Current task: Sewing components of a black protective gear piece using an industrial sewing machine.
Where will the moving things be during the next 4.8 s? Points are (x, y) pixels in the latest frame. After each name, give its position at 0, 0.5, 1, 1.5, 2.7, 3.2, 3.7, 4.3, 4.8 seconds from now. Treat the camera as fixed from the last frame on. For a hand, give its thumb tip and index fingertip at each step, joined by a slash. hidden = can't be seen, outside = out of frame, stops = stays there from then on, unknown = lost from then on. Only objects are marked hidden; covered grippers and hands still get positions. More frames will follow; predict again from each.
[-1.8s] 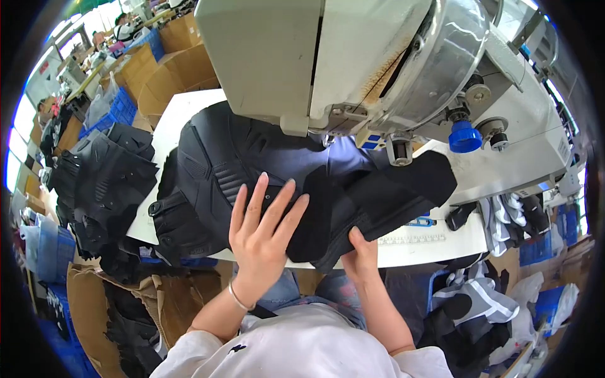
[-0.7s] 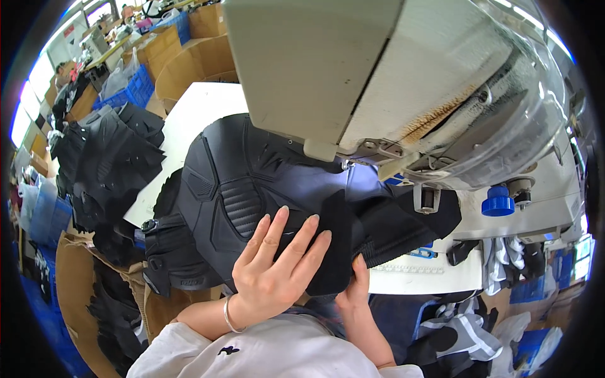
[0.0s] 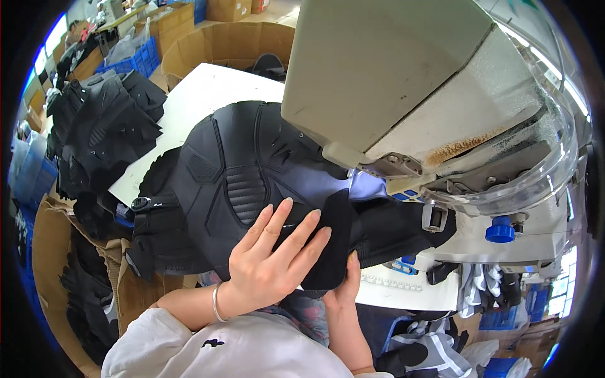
black molded armor panel with attached fabric cuff: (284, 198) (282, 197) (287, 190) (286, 193) (292, 179) (289, 171) (289, 165) (292, 158) (292, 159)
left hand: (308, 250)/(321, 230) (308, 247)/(323, 222) (300, 241)/(320, 228) (304, 247)/(318, 234) (306, 214)/(320, 199) (296, 227)/(314, 223) (294, 214)/(313, 213) (288, 195)/(310, 194) (287, 200)/(309, 194)
right hand: (348, 254)/(338, 235) (354, 245)/(342, 227) (337, 245)/(338, 226) (342, 243)/(339, 224) (336, 232)/(336, 216) (338, 234)/(332, 216) (336, 230)/(327, 213) stops

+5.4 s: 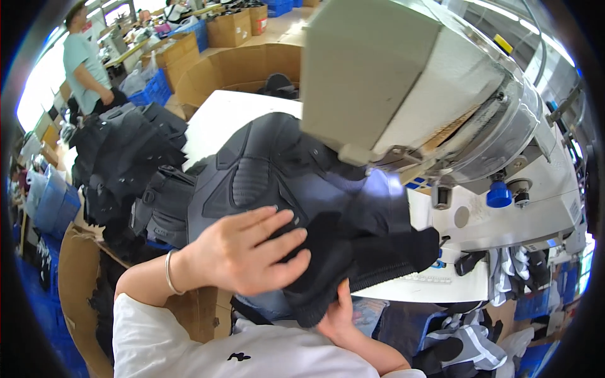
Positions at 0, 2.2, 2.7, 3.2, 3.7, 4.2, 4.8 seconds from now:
black and gray fabric cuff piece: hidden hidden hidden (581, 213) (487, 356) (396, 308) (386, 292)
right hand: (347, 278)/(318, 261) (519, 300)/(520, 293) (527, 201)/(531, 199) unknown

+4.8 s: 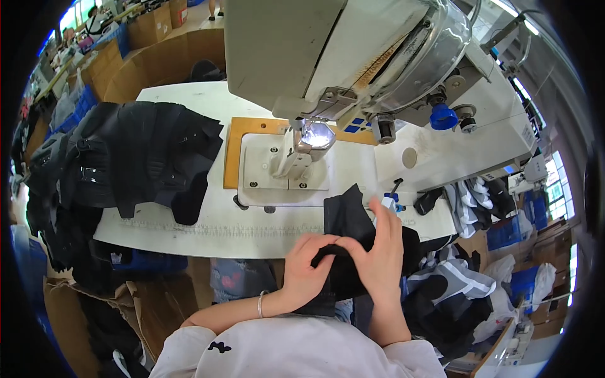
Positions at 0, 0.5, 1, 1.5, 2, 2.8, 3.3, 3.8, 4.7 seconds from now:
black molded armor panel with buckle: (142, 159) (142, 159) (142, 159) (155, 169) (220, 225) (225, 217) (228, 215) (229, 214) (237, 220)
black and gray fabric cuff piece: (354, 248) (332, 222) (323, 204) (316, 209) (325, 211) (330, 209) (330, 209) (331, 208) (336, 207)
left hand: (327, 254)/(331, 236) (315, 205)/(314, 201) (305, 171)/(304, 188) (212, 148)/(202, 125) (262, 158)/(262, 127) (275, 151)/(265, 117) (275, 150)/(262, 116) (276, 150)/(264, 115) (274, 148)/(268, 117)
right hand: (341, 236)/(368, 207) (339, 188)/(334, 174) (333, 158)/(334, 145) (324, 160)/(324, 145) (326, 167)/(328, 150) (325, 169)/(326, 151) (324, 167)/(325, 151) (325, 165)/(325, 150) (326, 162)/(326, 149)

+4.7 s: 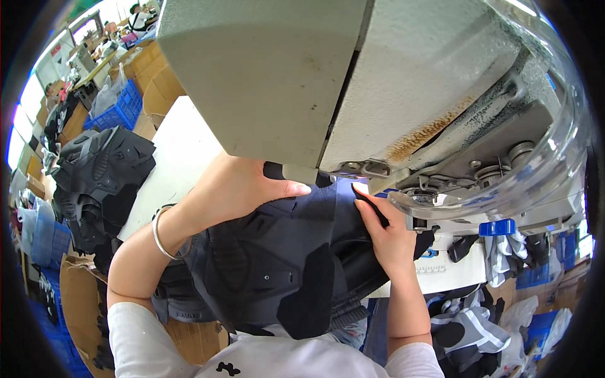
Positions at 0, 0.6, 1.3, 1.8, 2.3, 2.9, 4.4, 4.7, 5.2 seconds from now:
black molded armor panel with buckle: (253, 257) (240, 248) (251, 257) (251, 249) (252, 243) (253, 242) (259, 227) (251, 221) (249, 226)
black and gray fabric cuff piece: (361, 255) (356, 263) (361, 257) (365, 248) (366, 243) (367, 243) (373, 232) (366, 233) (379, 227)
left hand: (299, 190)/(295, 153) (293, 167)/(297, 147) (295, 181)/(300, 154) (298, 170)/(307, 146) (297, 163)/(301, 136) (294, 162)/(299, 136) (307, 129)/(306, 113) (294, 122)/(294, 104) (301, 299)/(298, 285)
right hand: (358, 205)/(360, 190) (359, 209)/(360, 192) (360, 200)/(368, 188) (368, 194)/(368, 181) (371, 188)/(377, 184) (371, 189)/(379, 182) (382, 177)/(388, 166) (409, 228)/(424, 213) (336, 264)/(345, 243)

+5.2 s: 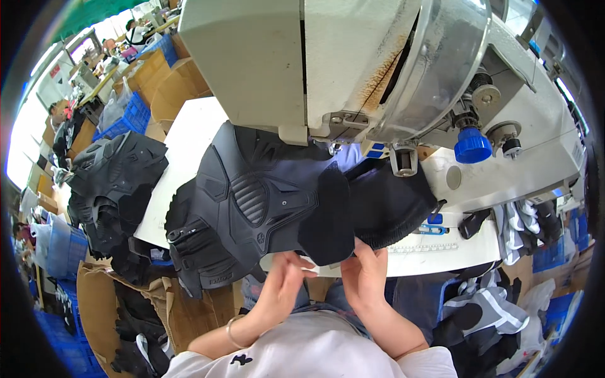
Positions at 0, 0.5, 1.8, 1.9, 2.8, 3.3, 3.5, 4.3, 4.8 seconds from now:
black molded armor panel with buckle: (260, 203) (262, 201) (254, 197) (256, 194) (258, 185) (257, 182) (256, 178) (253, 169) (252, 155)
black and gray fabric cuff piece: (386, 203) (393, 197) (391, 202) (393, 199) (398, 193) (386, 196) (393, 195) (390, 197) (388, 202)
left hand: (313, 277)/(310, 263) (316, 231)/(316, 211) (316, 238)/(322, 223) (315, 238)/(321, 224) (325, 229)/(331, 214) (298, 199)/(311, 173) (314, 212)/(327, 193) (319, 228)/(331, 212) (309, 211)/(319, 200)
right hand: (346, 241)/(354, 221) (355, 231)/(359, 213) (336, 237)/(335, 222) (339, 236)/(335, 222) (364, 226)/(346, 210) (345, 218)/(345, 201) (341, 219)/(341, 203) (331, 226)/(324, 211) (327, 222)/(318, 202)

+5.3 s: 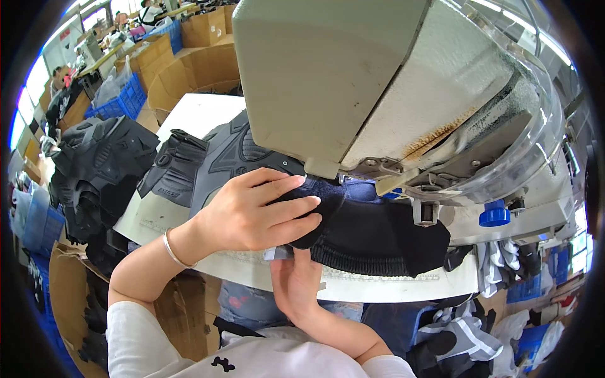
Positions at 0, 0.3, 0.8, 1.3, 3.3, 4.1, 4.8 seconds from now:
black molded armor panel with buckle: (251, 156) (253, 153) (251, 158) (207, 213) hidden hidden hidden
black and gray fabric cuff piece: (373, 234) (375, 233) (375, 232) (316, 281) hidden hidden hidden
black and gray fabric cuff piece: hidden hidden hidden hidden hidden (567, 256) (407, 324)
left hand: (291, 221)/(310, 216) (291, 216)/(312, 212) (293, 218)/(310, 212) (215, 250)/(232, 239) (348, 311)/(364, 311) (356, 332)/(367, 331) (375, 304)/(387, 274)
right hand: (296, 236)/(293, 222) (297, 234)/(293, 219) (296, 237)/(295, 221) (274, 307)/(246, 277) unknown

